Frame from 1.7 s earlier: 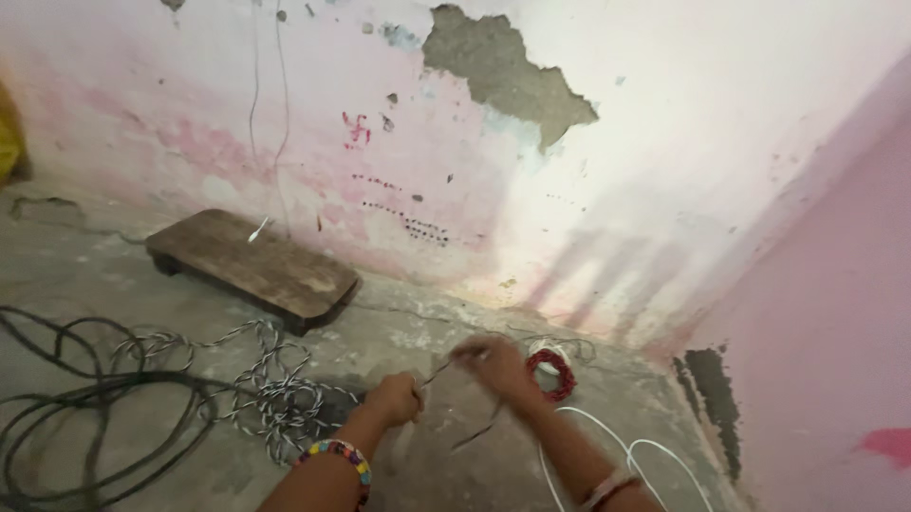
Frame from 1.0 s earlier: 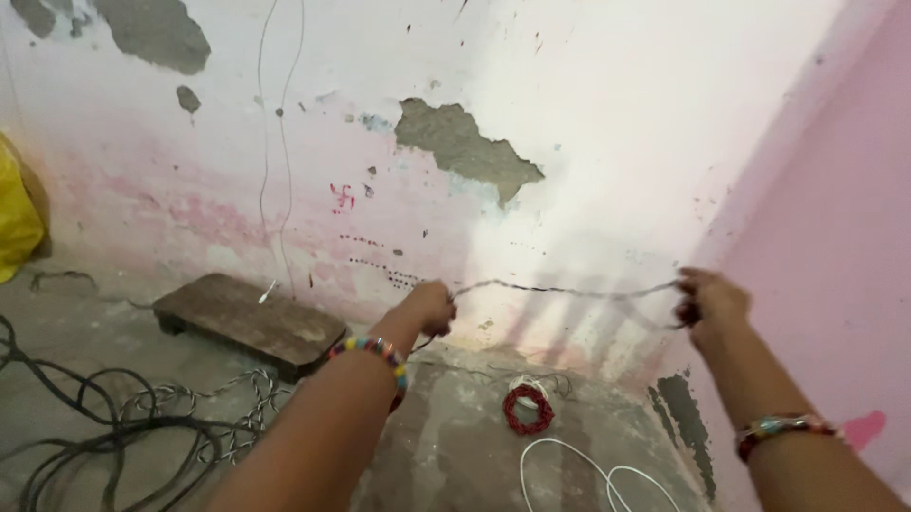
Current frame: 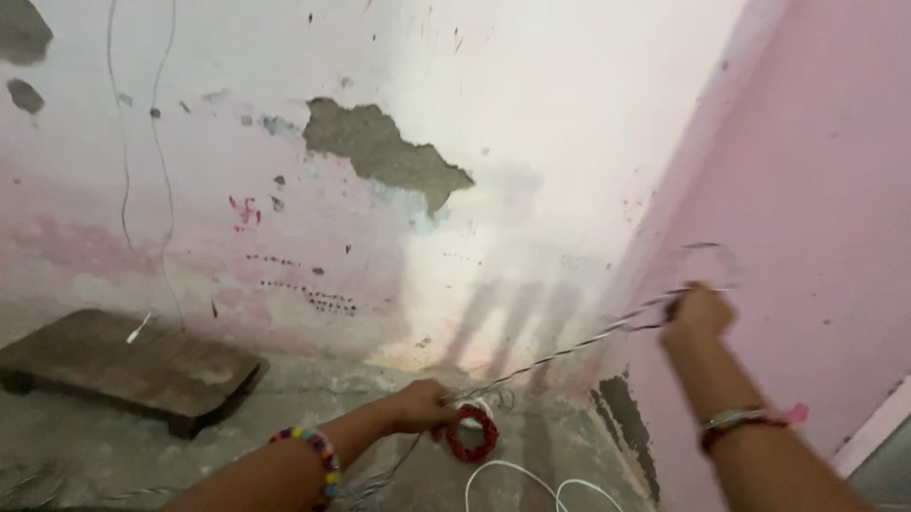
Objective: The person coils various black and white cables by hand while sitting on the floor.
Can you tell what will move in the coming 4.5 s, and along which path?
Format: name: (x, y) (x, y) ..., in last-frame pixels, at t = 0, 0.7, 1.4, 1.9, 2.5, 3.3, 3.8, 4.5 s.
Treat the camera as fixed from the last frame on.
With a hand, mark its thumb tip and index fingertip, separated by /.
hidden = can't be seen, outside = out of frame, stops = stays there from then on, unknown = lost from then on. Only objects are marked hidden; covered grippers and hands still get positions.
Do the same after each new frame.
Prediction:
black-and-white twisted cable: (491, 384) (445, 425) (487, 421) (437, 398) (497, 409) (510, 406) (510, 399) (503, 455)
left hand: (463, 414)/(447, 422) (486, 323)/(490, 340) (478, 422)/(502, 382) (421, 374)/(437, 361) (503, 360)/(515, 373) (494, 364)/(514, 370) (462, 361)/(478, 363) (520, 347)/(504, 344)
right hand: (681, 284)/(670, 285) (478, 376)/(475, 372) (614, 328)/(601, 328) (665, 376)/(665, 381) (550, 393)/(537, 367) (552, 375)/(547, 371) (576, 343)/(575, 337) (577, 279)/(575, 277)

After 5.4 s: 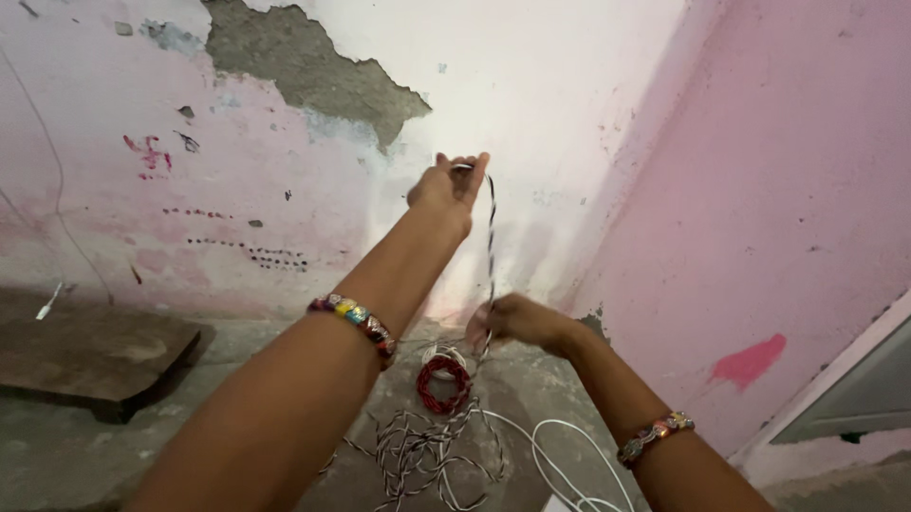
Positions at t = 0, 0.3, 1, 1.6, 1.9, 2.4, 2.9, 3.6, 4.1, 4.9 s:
black-and-white twisted cable: (434, 441) (414, 462) (438, 466) (444, 466) (429, 476) (431, 481) (448, 472) (453, 461) stops
left hand: (440, 159)/(458, 164) (517, 287)/(521, 310) (464, 226)/(469, 222) (527, 306)/(517, 297) (525, 378)/(523, 367) (523, 346)/(529, 365) (511, 316)/(517, 334) (499, 321)/(512, 341) (481, 280)/(494, 281) (471, 308)/(484, 309)
right hand: (472, 312)/(465, 332) (566, 192)/(540, 192) (482, 294)/(464, 301) (605, 180)/(590, 179) (709, 108)/(696, 99) (635, 211)/(608, 245) (496, 305)/(499, 328) (542, 325)/(531, 327) (478, 324)/(477, 336) (494, 304)/(496, 306)

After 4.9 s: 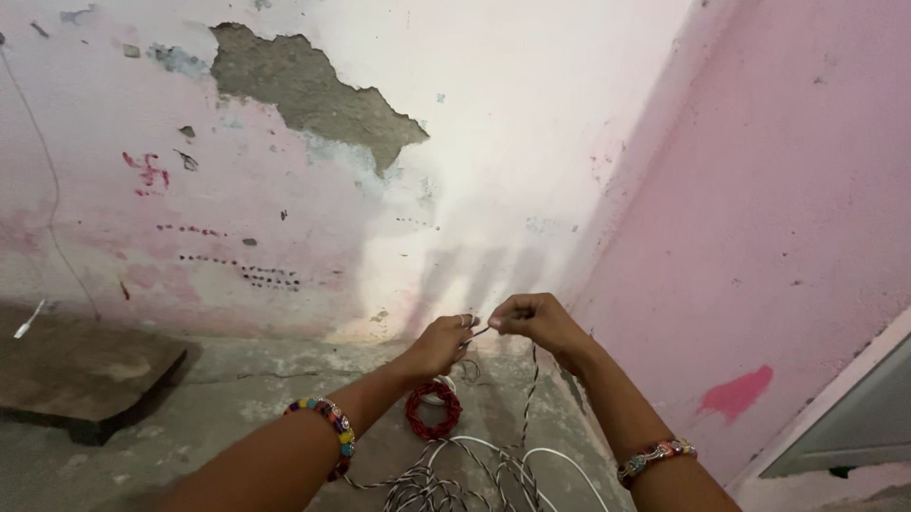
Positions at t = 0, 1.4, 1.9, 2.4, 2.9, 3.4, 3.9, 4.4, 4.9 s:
black-and-white twisted cable: (448, 484) (442, 483) (441, 484) (453, 483) (443, 487) (435, 490) (430, 503) (436, 503) (424, 497)
left hand: (468, 328)/(481, 329) (443, 291)/(442, 284) (476, 306)/(486, 336) (503, 309)/(517, 326) (459, 268)/(471, 276) (440, 279)/(429, 271) (455, 309)/(452, 323) (470, 319)/(470, 345) (313, 274)/(310, 297)
right hand: (492, 325)/(493, 327) (468, 371)/(447, 367) (497, 312)/(496, 313) (521, 309)/(502, 317) (452, 344)/(452, 362) (454, 349)/(438, 363) (493, 320)/(490, 333) (504, 357)/(515, 368) (550, 387)/(558, 385)

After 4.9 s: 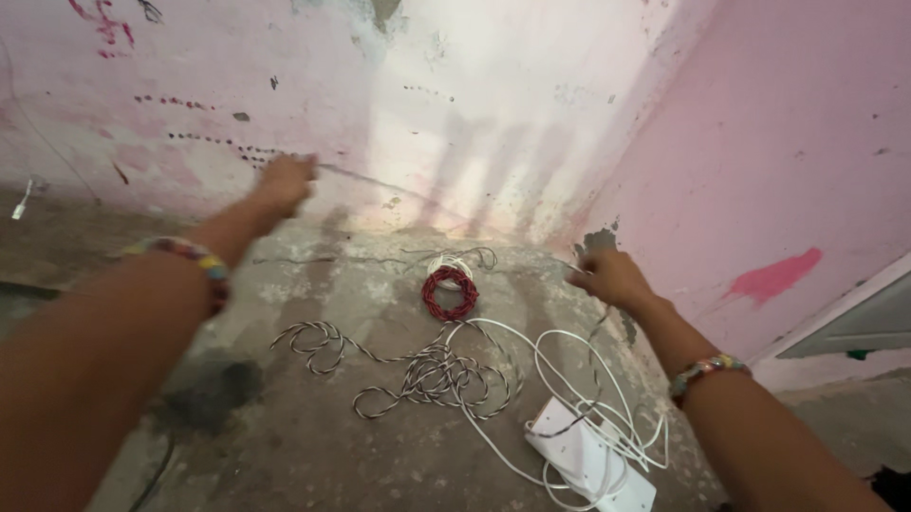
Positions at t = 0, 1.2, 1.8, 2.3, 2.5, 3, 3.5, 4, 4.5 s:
black-and-white twisted cable: (441, 375) (431, 370) (436, 381) (469, 335) (472, 307) (466, 275) (478, 273) (480, 282) (406, 316)
left hand: (317, 159)/(316, 185) (220, 342)/(222, 333) (289, 350)/(291, 344) (390, 340)/(390, 298) (444, 332)/(446, 304) (450, 271)/(439, 290) (462, 220)/(467, 244) (503, 233)/(498, 230) (385, 230)/(390, 216)
right hand: (569, 277)/(578, 275) (517, 370)/(507, 354) (476, 386)/(467, 380) (491, 249)/(500, 241) (504, 206)/(508, 204) (603, 175)/(609, 168) (579, 268)/(579, 264) (528, 231)/(519, 240) (617, 284)/(596, 266)

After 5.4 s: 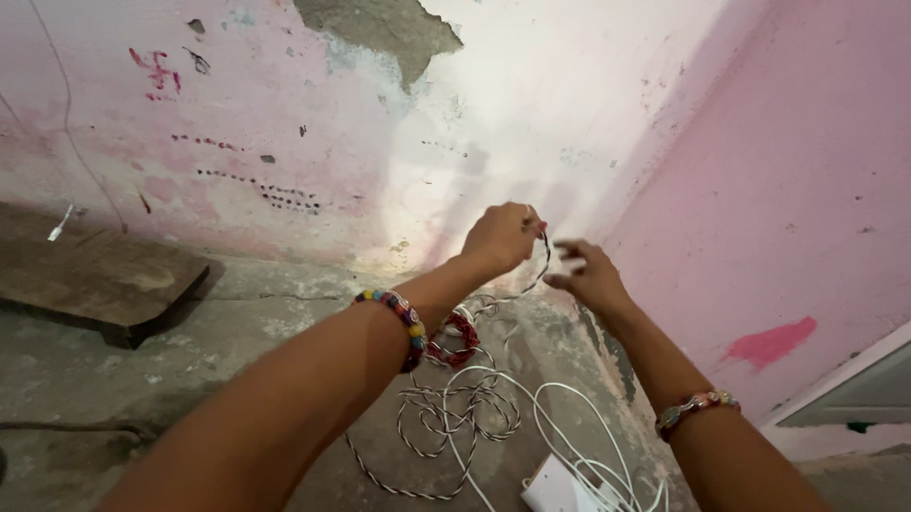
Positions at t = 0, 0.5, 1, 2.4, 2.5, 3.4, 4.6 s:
black-and-white twisted cable: (455, 395) (465, 408) (455, 417) (472, 413) (474, 412) (471, 423) (470, 418)
left hand: (541, 223)/(536, 235) (510, 262)/(494, 258) (428, 309)/(420, 304) (497, 323)/(476, 338) (497, 323)/(475, 340) (517, 286)/(513, 312) (470, 235)/(466, 219)
right hand: (551, 282)/(554, 253) (600, 220)/(590, 217) (704, 274)/(699, 274) (611, 269)/(607, 283) (625, 267)/(619, 283) (523, 285)/(517, 308) (481, 315)/(465, 332)

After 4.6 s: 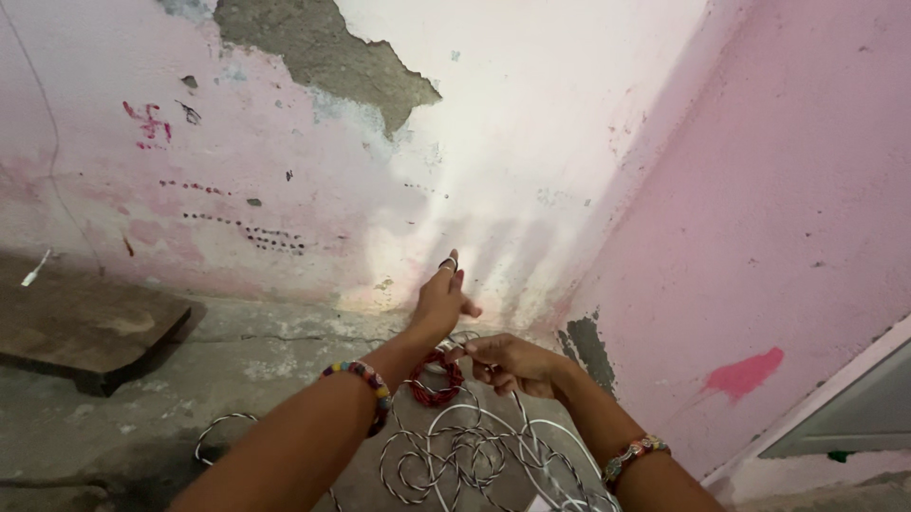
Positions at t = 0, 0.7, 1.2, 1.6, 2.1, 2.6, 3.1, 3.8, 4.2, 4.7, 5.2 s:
black-and-white twisted cable: (458, 452) (462, 450) (467, 446) (466, 446) (467, 448) (461, 452) (461, 454) (462, 445) (462, 444) (469, 428) (466, 435)
left hand: (458, 267)/(455, 250) (474, 329)/(502, 341) (490, 317)/(488, 336) (495, 319)/(496, 336) (485, 269)/(505, 272) (434, 241)/(430, 221) (442, 297)/(448, 277) (483, 329)/(498, 330) (485, 316)/(485, 323) (481, 311)/(488, 341) (454, 286)/(459, 295)
right hand: (469, 346)/(453, 363) (505, 322)/(500, 324) (504, 327)/(498, 329) (504, 318)/(494, 328) (499, 317)/(479, 318) (472, 368)/(457, 395) (461, 322)/(459, 318) (500, 311)/(494, 315) (502, 318)/(496, 324) (495, 325)/(489, 328) (497, 323)/(478, 340)

